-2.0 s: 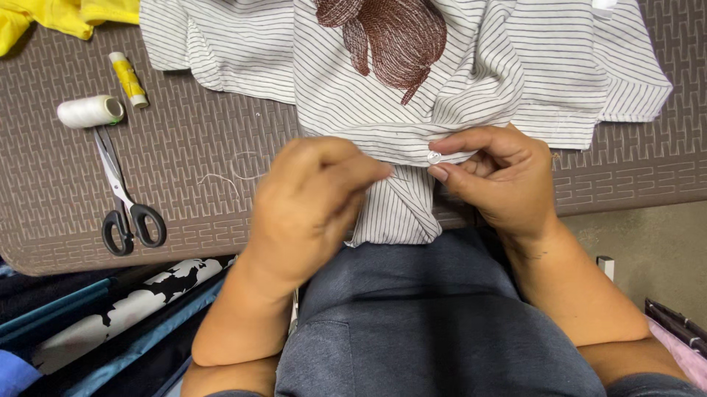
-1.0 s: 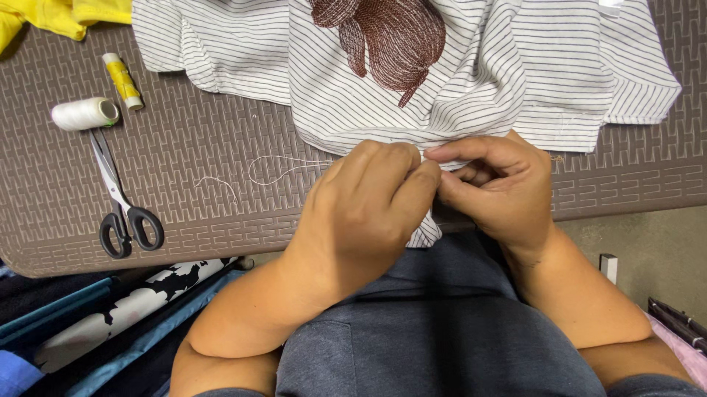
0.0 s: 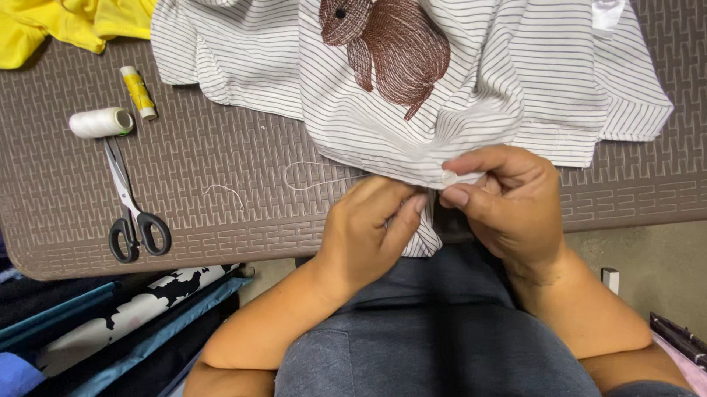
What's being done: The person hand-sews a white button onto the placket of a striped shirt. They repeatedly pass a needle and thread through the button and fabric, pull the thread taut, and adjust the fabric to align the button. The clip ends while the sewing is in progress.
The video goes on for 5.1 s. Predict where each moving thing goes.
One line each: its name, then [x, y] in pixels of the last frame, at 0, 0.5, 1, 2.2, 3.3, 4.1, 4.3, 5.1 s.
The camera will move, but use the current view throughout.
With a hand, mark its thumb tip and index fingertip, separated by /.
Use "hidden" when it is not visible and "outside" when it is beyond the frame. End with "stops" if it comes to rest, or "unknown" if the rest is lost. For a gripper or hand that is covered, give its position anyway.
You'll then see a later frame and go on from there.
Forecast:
small white button: [449, 178] [429, 189] [424, 194] [422, 178] [428, 169] [422, 164] [421, 162] [426, 177]
needle with white thread: [320, 180] [328, 177] [325, 178] [349, 219] [411, 188] [385, 305] [366, 315] [395, 249]
left hand: [424, 202]/[423, 191] [412, 204]/[416, 191] [398, 201]/[395, 192] [334, 236]/[330, 228] [393, 211]/[394, 201] outside [334, 342]/[351, 317] [380, 194]/[387, 181]
right hand: [455, 193]/[455, 167] [436, 204]/[437, 180] [432, 209]/[432, 185] [426, 192]/[424, 167] [433, 182]/[432, 158] [422, 177]/[423, 156] [421, 176]/[423, 155] [431, 191]/[433, 165]

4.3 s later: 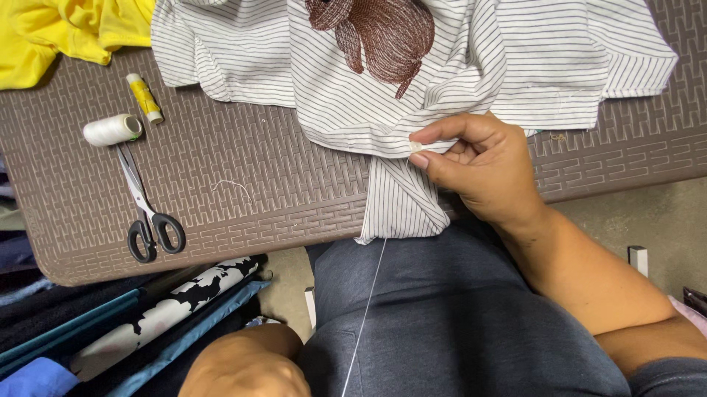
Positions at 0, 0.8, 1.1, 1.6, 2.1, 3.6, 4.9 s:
small white button: [415, 147] [421, 161] [422, 167] [419, 167] [418, 173] [400, 174] [402, 175]
needle with white thread: [368, 303] [394, 236] [395, 238] [394, 239] [394, 239] [382, 245] [366, 249]
left hand: [337, 330]/[353, 306] [375, 182]/[381, 168] [386, 171]/[383, 159] [396, 177]/[392, 169] [396, 177]/[390, 169] [384, 183]/[381, 165] [298, 149]/[298, 138]
right hand: [416, 161]/[416, 139] [427, 175]/[427, 148] [427, 178]/[427, 155] [424, 180]/[424, 156] [422, 184]/[418, 162] [401, 183]/[403, 161] [407, 187]/[407, 167]

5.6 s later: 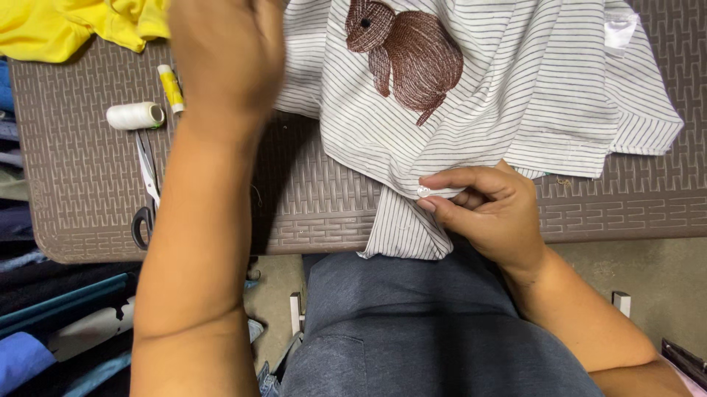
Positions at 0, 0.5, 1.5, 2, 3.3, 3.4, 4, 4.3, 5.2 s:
needle with white thread: [353, 116] [418, 156] [327, 111] [355, 139] [337, 109] [336, 110] [336, 110] [335, 107] hidden
left hand: [290, 4]/[285, 15] [418, 175]/[409, 163] [235, 40]/[208, 8] [268, 115]/[298, 100] [394, 200]/[407, 178] [395, 202]/[409, 178] [402, 203]/[413, 178] [412, 194]/[422, 174] [434, 185]/[424, 174]
right hand: [426, 201]/[425, 180] [432, 195]/[431, 174] [420, 195]/[422, 175] [425, 192]/[425, 172] [420, 191]/[427, 173] [420, 191]/[427, 172] [419, 189]/[425, 172] [423, 191]/[428, 172] [433, 188]/[436, 170]

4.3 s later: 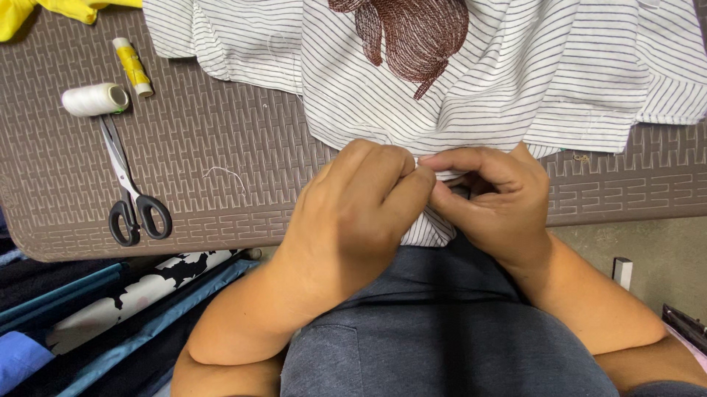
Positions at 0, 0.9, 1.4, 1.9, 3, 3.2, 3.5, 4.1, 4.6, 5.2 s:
striped shirt with embroidered rabbit: [426, 66] [427, 69] [429, 63] [436, 60] [448, 65] stops
small white button: hidden hidden [455, 175] [453, 190] [466, 150] [464, 149] [458, 153] [457, 163] [461, 160] [474, 162]
needle with white thread: [320, 94] hidden hidden [436, 200] [358, 208] [355, 184] [412, 168] [365, 163] [313, 151] [296, 152]
left hand: [415, 193]/[427, 172] [441, 182]/[429, 171] [437, 211]/[427, 196] [431, 201]/[425, 192] [320, 239]/[318, 221] [332, 212]/[340, 197] [422, 181]/[414, 153] [329, 163]/[325, 159] [222, 141]/[219, 151] [183, 150]/[181, 159]
right hand: [427, 183]/[432, 162] [438, 179]/[441, 158] [461, 188]/[463, 160] [459, 206]/[461, 177] [467, 167]/[470, 140] [466, 169]/[469, 139] [464, 171]/[465, 143] [457, 177]/[464, 150] [458, 175]/[467, 150] [466, 173]/[480, 151]

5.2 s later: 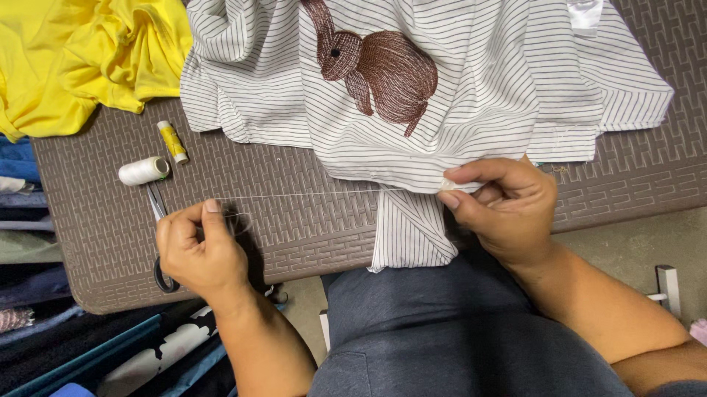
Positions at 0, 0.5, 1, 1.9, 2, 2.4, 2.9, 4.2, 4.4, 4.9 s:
small white button: [449, 184] [436, 177] [430, 186] [424, 199] [422, 202] [422, 204] [420, 204] [417, 207] [414, 210] hidden
needle with white thread: [304, 194] [291, 183] [289, 183] [301, 178] [300, 179] [296, 180] [296, 180] [292, 187] stops
left hand: [212, 202]/[211, 210] [245, 261]/[264, 227] [395, 214]/[400, 203] [409, 207]/[404, 200] [408, 207]/[404, 202] [409, 209]/[401, 204] [410, 209]/[402, 205] [407, 212]/[398, 207] [406, 211]/[396, 203] [406, 217]/[404, 201]
right hand: [444, 194]/[451, 175] [437, 193]/[441, 165] [432, 197]/[434, 175] [427, 212]/[428, 187] [425, 213]/[426, 188] [424, 214]/[425, 191] [422, 215]/[423, 194] [421, 214]/[421, 195] [417, 220]/[420, 201] [420, 212]/[421, 195]

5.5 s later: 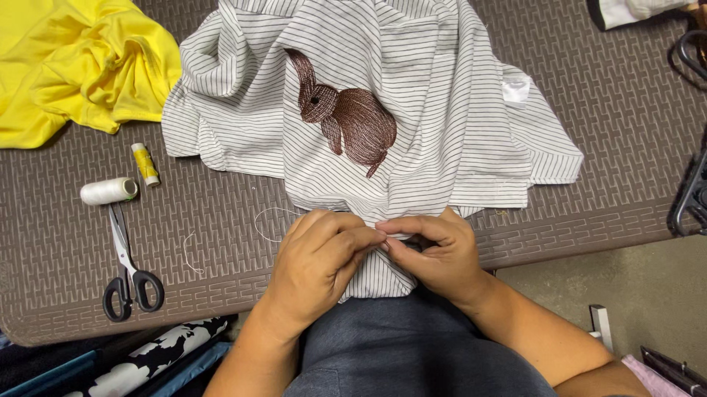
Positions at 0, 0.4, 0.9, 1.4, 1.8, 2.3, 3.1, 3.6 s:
small white button: hidden hidden hidden [380, 231] [381, 228] [382, 228] [378, 230] [391, 206]
needle with white thread: [268, 211] [261, 215] [255, 215] [272, 218] [267, 233] [351, 228] [359, 232] [267, 191]
left hand: [377, 247]/[378, 233] [372, 256]/[379, 239] [381, 246]/[377, 236] [329, 250]/[332, 242] [203, 214]/[202, 205] [351, 221]/[348, 208] [344, 227]/[352, 218] [225, 162]/[231, 143]
right hand: [385, 243]/[380, 227] [392, 247]/[389, 231] [397, 241]/[395, 223] [383, 239]/[386, 226] [381, 235]/[383, 220] [383, 233]/[385, 219] [377, 235]/[380, 221] [400, 205]/[394, 197]

